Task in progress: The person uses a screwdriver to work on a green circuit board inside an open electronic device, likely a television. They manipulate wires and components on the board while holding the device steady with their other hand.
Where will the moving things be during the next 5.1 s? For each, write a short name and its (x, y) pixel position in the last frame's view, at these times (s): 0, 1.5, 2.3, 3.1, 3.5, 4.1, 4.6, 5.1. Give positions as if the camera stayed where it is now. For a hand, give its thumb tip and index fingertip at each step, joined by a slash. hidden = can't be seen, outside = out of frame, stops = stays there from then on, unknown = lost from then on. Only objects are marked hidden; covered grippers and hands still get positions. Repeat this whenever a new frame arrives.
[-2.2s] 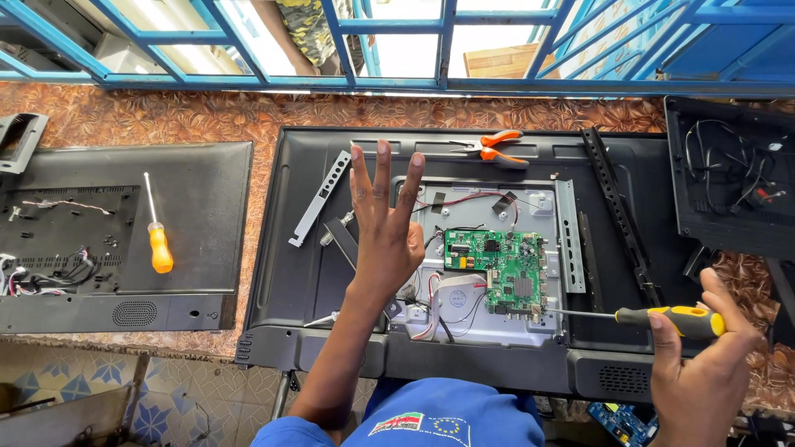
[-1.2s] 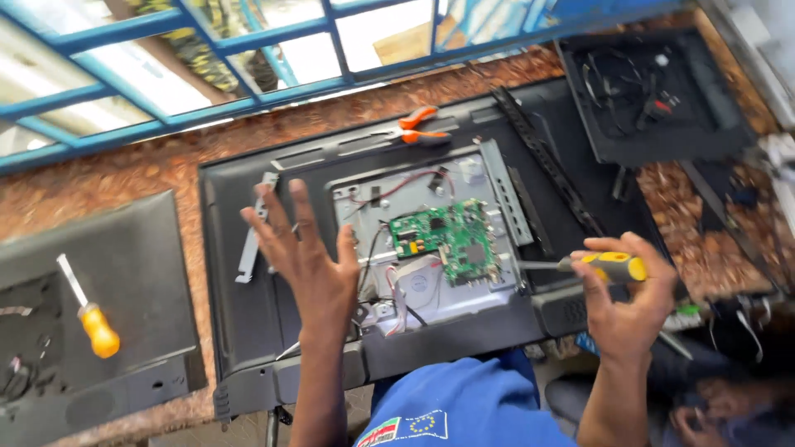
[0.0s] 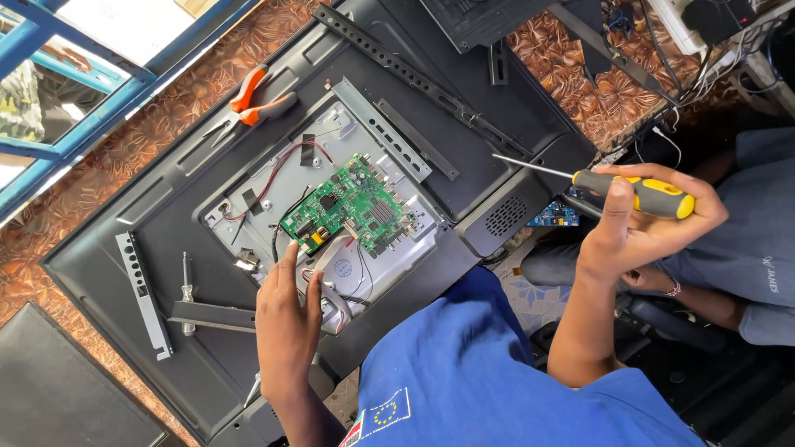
yellow and gray screwdriver: (599, 184) (607, 146) (508, 158) (510, 156) (510, 156) (510, 152) (493, 154) (470, 143)
thin black wire: (275, 240) (275, 240) (275, 240) (275, 220) (278, 217) (334, 212) (333, 210) (321, 233)
left hand: (319, 273)/(296, 245) (332, 267)/(312, 243) (333, 256)/(328, 251) (280, 244)/(274, 235) (268, 239)/(264, 232) (316, 228)/(318, 228) stops
right hand: (626, 180)/(670, 181) (628, 161)/(646, 160) (540, 159)/(552, 159) (543, 157)/(553, 156) (542, 157)/(554, 156) (537, 160)/(553, 161) (502, 168)/(523, 167) (472, 171)/(478, 154)

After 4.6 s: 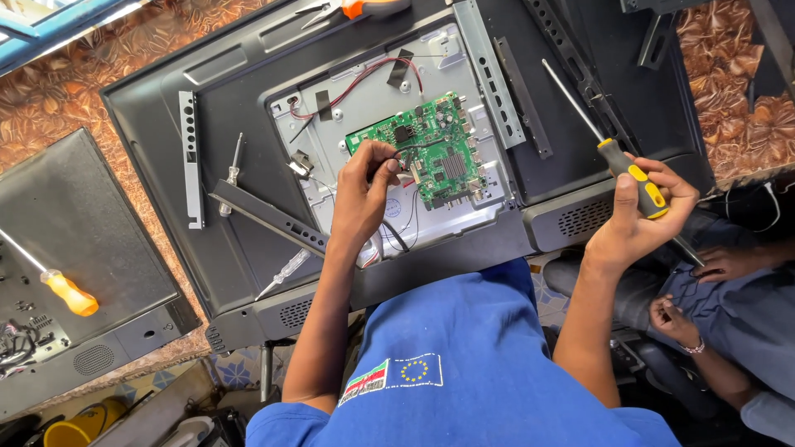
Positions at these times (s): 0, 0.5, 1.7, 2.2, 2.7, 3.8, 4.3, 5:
yellow and gray screwdriver: (611, 151) (585, 130) (568, 119) stops
thin black wire: (410, 149) (390, 167) (424, 198) (438, 216) (440, 200) (441, 193) (432, 188) (428, 186)
small connector with red and black wires: (407, 183) (407, 183) (424, 210) (441, 225) (442, 212) (441, 202) stops
left hand: (391, 162)/(394, 163) (392, 169)/(393, 158) (412, 189)/(423, 190) (422, 209)/(434, 205) (420, 193)/(423, 183) (412, 184)/(419, 174) stops
right hand: (626, 174)/(650, 181) (578, 162)/(598, 147) (454, 180)/(456, 167) (425, 220)/(430, 195) (441, 186)/(436, 182) (440, 170)/(435, 170) (440, 171)/(434, 169) (438, 177)/(431, 172)

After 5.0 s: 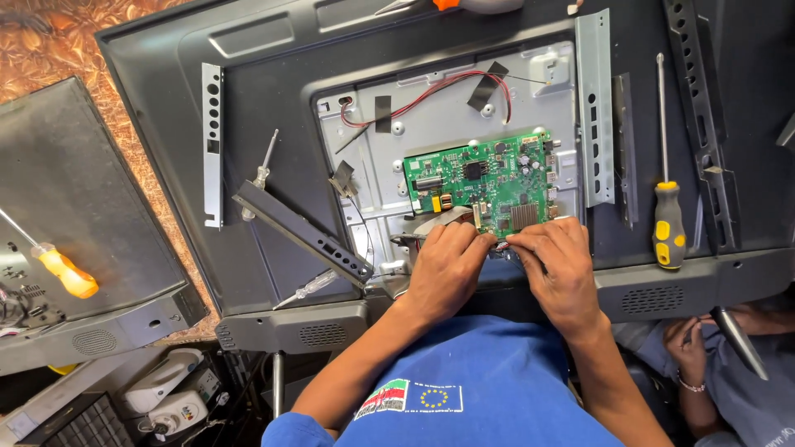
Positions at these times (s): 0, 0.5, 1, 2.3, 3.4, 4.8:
small connector with red and black wires: (501, 246) (506, 243) (512, 241) (504, 234) (505, 234) (511, 232)
left hand: (487, 243)/(490, 241) (490, 242)/(496, 238) (493, 238)/(504, 232) (481, 233)/(491, 228) (481, 239)/(492, 226) (492, 241)/(503, 231)
right hand: (513, 244)/(507, 238) (518, 241)/(519, 231) (520, 240)/(527, 236) (521, 232)/(517, 230) (521, 230)/(517, 228) (535, 249)/(519, 223)

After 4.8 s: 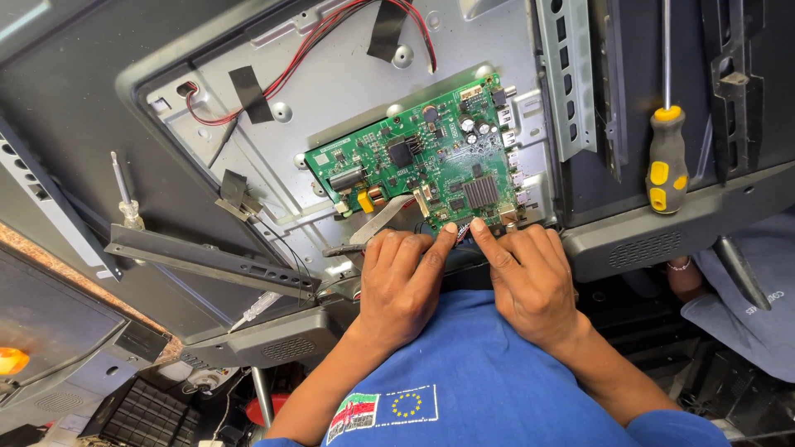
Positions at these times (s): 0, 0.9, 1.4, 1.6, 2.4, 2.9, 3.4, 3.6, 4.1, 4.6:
yellow and gray screwdriver: (667, 120) (667, 120) (667, 120) (667, 120) (667, 120) (653, 129) outside (735, 409) (686, 363) (617, 338)
thin black wire: (462, 246) (460, 252) (471, 260) (485, 274) (523, 307) (378, 280) (368, 278) (364, 263) (371, 279) (366, 279)
small connector with red and black wires: (462, 232) (459, 241) (466, 246) (466, 253) hidden hidden hidden hidden hidden hidden
left hand: (441, 247)/(453, 232) (439, 259)/(451, 234) (444, 259)/(451, 245) (443, 263)/(452, 253) (522, 304)/(525, 295) (515, 251)/(512, 244) (487, 240)/(504, 237) (461, 232)/(494, 230) (477, 245)/(488, 251) (510, 247)/(500, 244)
right hand: (495, 246)/(471, 222) (497, 261)/(465, 227) (506, 261)/(482, 232) (537, 271)/(520, 254) (588, 314)/(564, 300) (647, 228)/(702, 209) outside outside outside outside

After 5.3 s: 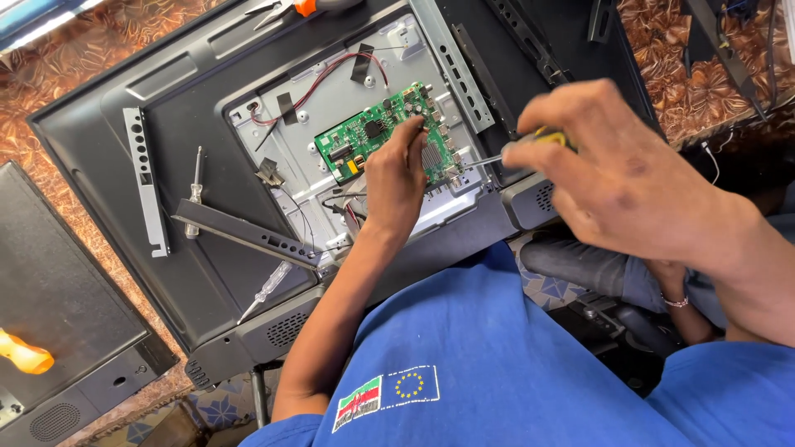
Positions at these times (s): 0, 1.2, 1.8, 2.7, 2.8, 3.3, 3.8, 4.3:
yellow and gray screwdriver: (522, 149) (528, 151) (528, 155) (530, 152) (532, 151) (540, 147) (561, 151) (555, 147)
left hand: (423, 135)/(422, 117) (424, 158)/(431, 161) (438, 154)/(435, 162) (443, 150)/(437, 160) stops
right hand: (550, 164)/(521, 148) (532, 168)/(552, 134) (548, 167)/(545, 120) (564, 157)/(551, 118) (574, 145)/(551, 129) (545, 174)/(578, 99) (613, 154)/(621, 124) (605, 149)/(611, 119)

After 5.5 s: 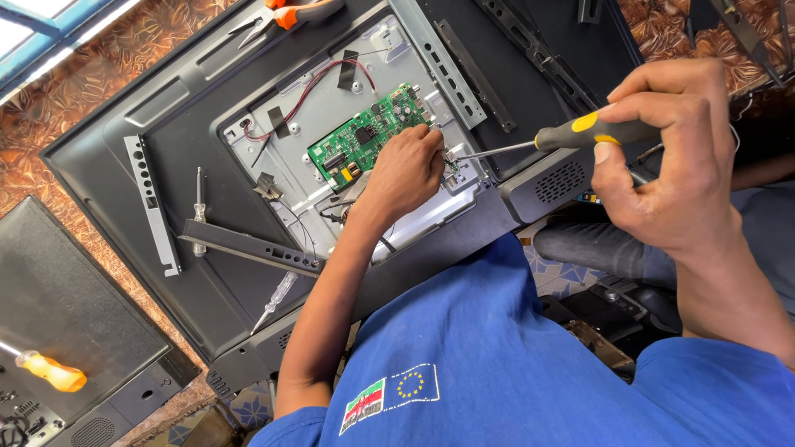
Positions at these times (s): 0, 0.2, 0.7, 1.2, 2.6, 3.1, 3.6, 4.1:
yellow and gray screwdriver: (559, 137) (573, 132) (589, 130) (621, 134) (641, 119) (632, 129) (594, 144) (573, 148)
thin black wire: (342, 204) (342, 203) (441, 152) (438, 148) (447, 149) (343, 203) (350, 201) (354, 200)
left hand: (438, 149)/(433, 161) (444, 161)/(441, 150) (463, 155)/(464, 148) (462, 152)/(465, 140) (439, 146)/(443, 152) (428, 156)/(429, 166) (439, 160)/(435, 167) (445, 159)/(439, 164)
right hand: (608, 135)/(618, 106) (627, 132)/(644, 102) (658, 131)/(685, 98) (712, 147)/(733, 116) (741, 123)/(764, 94) (717, 124)/(737, 101) (652, 131)/(679, 114) (621, 138)/(640, 121)

